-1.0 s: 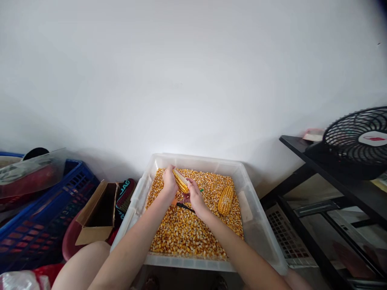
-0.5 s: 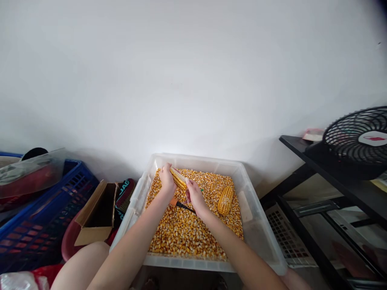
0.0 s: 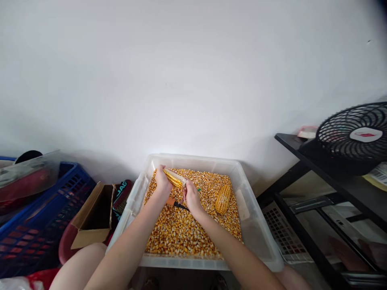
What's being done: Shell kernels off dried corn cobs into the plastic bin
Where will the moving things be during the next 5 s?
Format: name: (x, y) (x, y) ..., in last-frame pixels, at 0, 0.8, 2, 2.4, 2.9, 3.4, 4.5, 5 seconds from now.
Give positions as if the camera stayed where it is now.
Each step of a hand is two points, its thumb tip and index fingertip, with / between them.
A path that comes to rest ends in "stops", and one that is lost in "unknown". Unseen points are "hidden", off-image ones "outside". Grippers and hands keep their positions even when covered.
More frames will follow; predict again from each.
partly shelled corn cob: (174, 179) (181, 180) (186, 182) (185, 184) (186, 185) (189, 187) (192, 192) (191, 191)
left hand: (165, 166)/(167, 169) (178, 163)/(180, 167) (184, 166)/(186, 166) (184, 165)/(183, 174) (186, 166)/(188, 174) (188, 170)/(187, 176) (191, 176)/(194, 180) (187, 172)/(190, 177)

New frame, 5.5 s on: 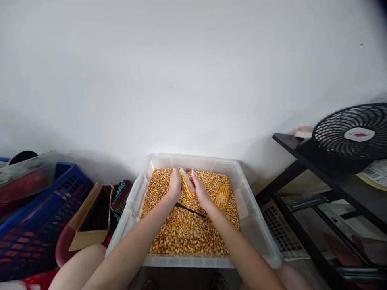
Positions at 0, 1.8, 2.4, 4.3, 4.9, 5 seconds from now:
partly shelled corn cob: (187, 184) (173, 176) (178, 179) (181, 184) (183, 188) (183, 187)
right hand: (190, 175)/(182, 180) (184, 181)/(180, 177) (184, 182)/(181, 187) (187, 177)/(178, 181) (188, 181)/(180, 181) (189, 180)/(180, 184)

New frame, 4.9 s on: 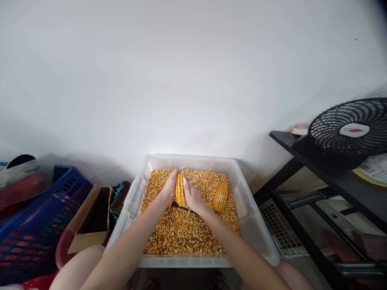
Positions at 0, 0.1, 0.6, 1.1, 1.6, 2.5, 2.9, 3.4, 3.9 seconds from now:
left hand: (181, 169)/(184, 173) (181, 168)/(183, 173) (186, 171)/(186, 174) (187, 173)/(193, 175) (186, 171)/(195, 173) (190, 175)/(198, 177) (180, 167)/(187, 170) (178, 167)/(186, 169) (186, 169)/(187, 172)
right hand: (185, 181)/(177, 182) (186, 180)/(177, 184) (187, 179)/(181, 189) (186, 180)/(180, 189) (190, 175)/(180, 181) (192, 176)/(187, 190) (184, 178)/(178, 175) (184, 176)/(177, 174) (185, 178)/(178, 178)

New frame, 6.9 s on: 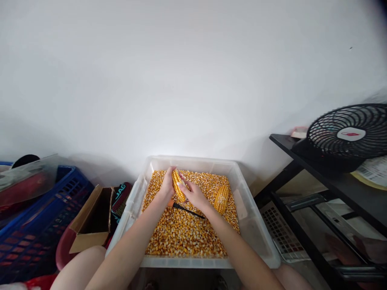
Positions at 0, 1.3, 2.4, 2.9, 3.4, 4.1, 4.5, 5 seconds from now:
partly shelled corn cob: (178, 185) (182, 190) (180, 199) (178, 199) (179, 198) (180, 197) (180, 198) (181, 188)
left hand: (175, 167)/(177, 170) (184, 170)/(188, 172) (190, 184)/(189, 186) (191, 186)/(188, 190) (187, 179)/(189, 184) (191, 179)/(189, 183) (191, 180)/(189, 182) (188, 170)/(187, 174)
right hand: (180, 185)/(178, 187) (181, 184)/(178, 183) (180, 192)/(180, 193) (181, 189)/(178, 187) (185, 186)/(178, 191) (178, 196)/(179, 196) (178, 196)/(178, 197) (176, 194)/(178, 194)

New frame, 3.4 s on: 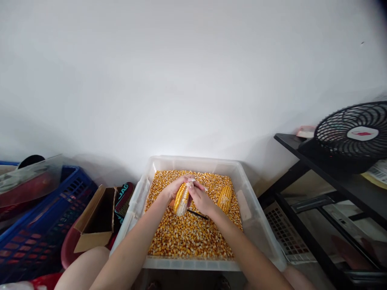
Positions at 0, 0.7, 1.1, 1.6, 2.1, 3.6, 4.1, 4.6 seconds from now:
partly shelled corn cob: (182, 198) (183, 197) (183, 198) (184, 189) (182, 190) (181, 188) (180, 188) (175, 181)
left hand: (189, 179)/(191, 184) (194, 179)/(192, 183) (194, 180)/(191, 182) (191, 171)/(189, 175) (189, 174)/(188, 177) (187, 172)/(185, 175) (184, 170)/(184, 174) unknown
right hand: (188, 186)/(181, 191) (181, 197)/(182, 196) (180, 197)/(181, 197) (179, 195)/(181, 194) (178, 197)/(179, 196) (175, 203)/(178, 184) (173, 206)/(177, 187) (184, 183)/(180, 188)

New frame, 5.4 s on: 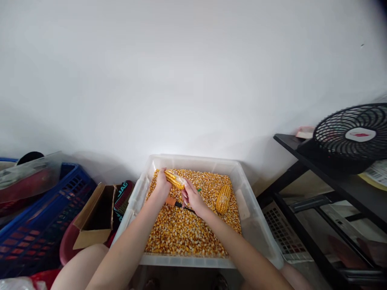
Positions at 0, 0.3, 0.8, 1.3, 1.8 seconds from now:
partly shelled corn cob: (175, 180) (180, 174) (203, 182) (203, 184) (201, 181)
left hand: (167, 167)/(169, 168) (170, 164)/(176, 164) (209, 184)/(209, 178) (206, 180)/(207, 180) (201, 171)/(204, 175)
right hand: (184, 183)/(180, 179) (190, 176)/(190, 176) (207, 170)/(203, 172) (207, 172)/(202, 175) (207, 166)/(202, 168)

